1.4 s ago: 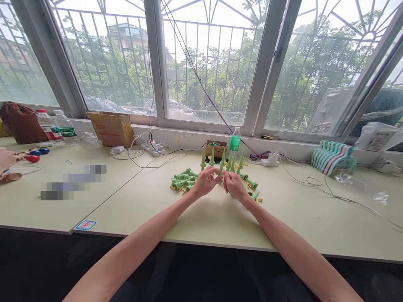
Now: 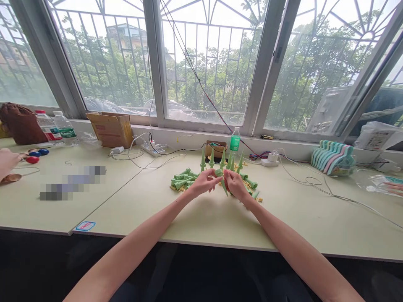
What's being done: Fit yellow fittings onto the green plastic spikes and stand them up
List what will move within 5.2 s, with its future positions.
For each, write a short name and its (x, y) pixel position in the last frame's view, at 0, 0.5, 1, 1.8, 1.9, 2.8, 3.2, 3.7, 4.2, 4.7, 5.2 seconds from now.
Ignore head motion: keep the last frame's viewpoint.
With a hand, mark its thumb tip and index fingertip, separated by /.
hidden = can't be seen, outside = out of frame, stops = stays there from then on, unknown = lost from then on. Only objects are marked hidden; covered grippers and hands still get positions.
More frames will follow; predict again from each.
green plastic spike: (223, 184) (221, 176) (220, 174) (220, 178) (220, 174) (221, 174) (221, 178) (222, 184) (219, 175) stops
left hand: (224, 178)/(218, 179) (222, 179)/(222, 172) (216, 168)/(217, 179) (222, 174)/(218, 180) (223, 177)/(220, 178) (223, 174)/(219, 181) (220, 170)/(221, 181) (224, 179)/(217, 179) (223, 180)/(220, 174) (217, 168)/(219, 183) (218, 170)/(220, 179)

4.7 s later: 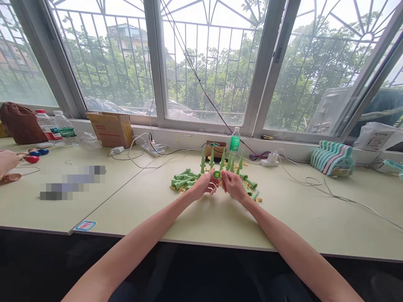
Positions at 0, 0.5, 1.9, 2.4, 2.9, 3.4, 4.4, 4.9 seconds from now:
green plastic spike: (217, 174) (217, 176) (220, 177) (220, 182) (222, 176) stops
left hand: (217, 168)/(219, 183) (218, 170)/(220, 179) (219, 171)/(220, 186) (222, 176)/(217, 181) (223, 180)/(221, 174) (218, 168)/(216, 177) (224, 181)/(221, 177) (216, 167)/(215, 171)

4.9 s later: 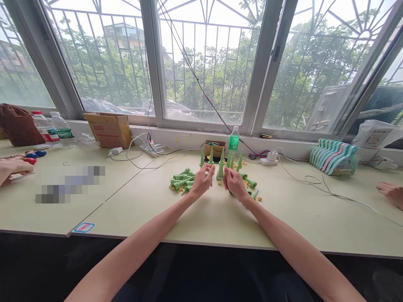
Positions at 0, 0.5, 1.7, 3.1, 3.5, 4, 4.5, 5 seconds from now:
left hand: (215, 167)/(215, 170) (221, 171)/(218, 174) (222, 177)/(218, 166) (216, 169)/(218, 180) (220, 173)/(217, 179) (224, 183)/(221, 177) (224, 180)/(220, 177) (216, 166)/(216, 174)

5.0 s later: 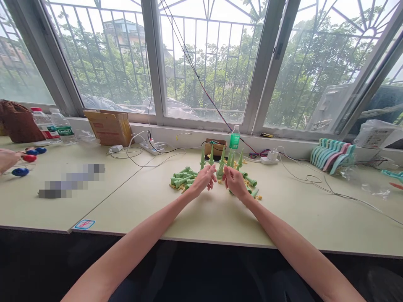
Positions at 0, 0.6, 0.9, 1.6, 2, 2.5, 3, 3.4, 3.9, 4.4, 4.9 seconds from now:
green plastic spike: (220, 171) (223, 174) (220, 178) (221, 181) (221, 181) (220, 176) (218, 173) (217, 173) (218, 175) (220, 171) (220, 171)
left hand: (216, 165)/(216, 172) (221, 170)/(220, 174) (222, 171)/(220, 169) (223, 174)/(221, 169) (223, 179)/(223, 171) (215, 163)/(216, 175) (216, 167)/(218, 183) (217, 167)/(220, 179) (218, 171)/(215, 176) (223, 179)/(219, 177) (222, 181)/(223, 174)

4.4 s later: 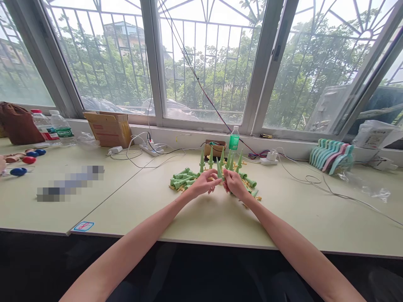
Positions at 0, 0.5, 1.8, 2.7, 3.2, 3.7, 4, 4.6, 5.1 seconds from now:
green plastic spike: (220, 172) (220, 172) (219, 178) (217, 181) (219, 175) (218, 175) (216, 173) (219, 174) (219, 172)
left hand: (222, 180)/(219, 177) (222, 181)/(223, 175) (221, 172)/(219, 174) (222, 174)/(220, 169) (213, 165)/(214, 183) (213, 165)/(216, 185) (215, 167)/(219, 183) (217, 170)/(219, 178) (222, 178)/(217, 177)

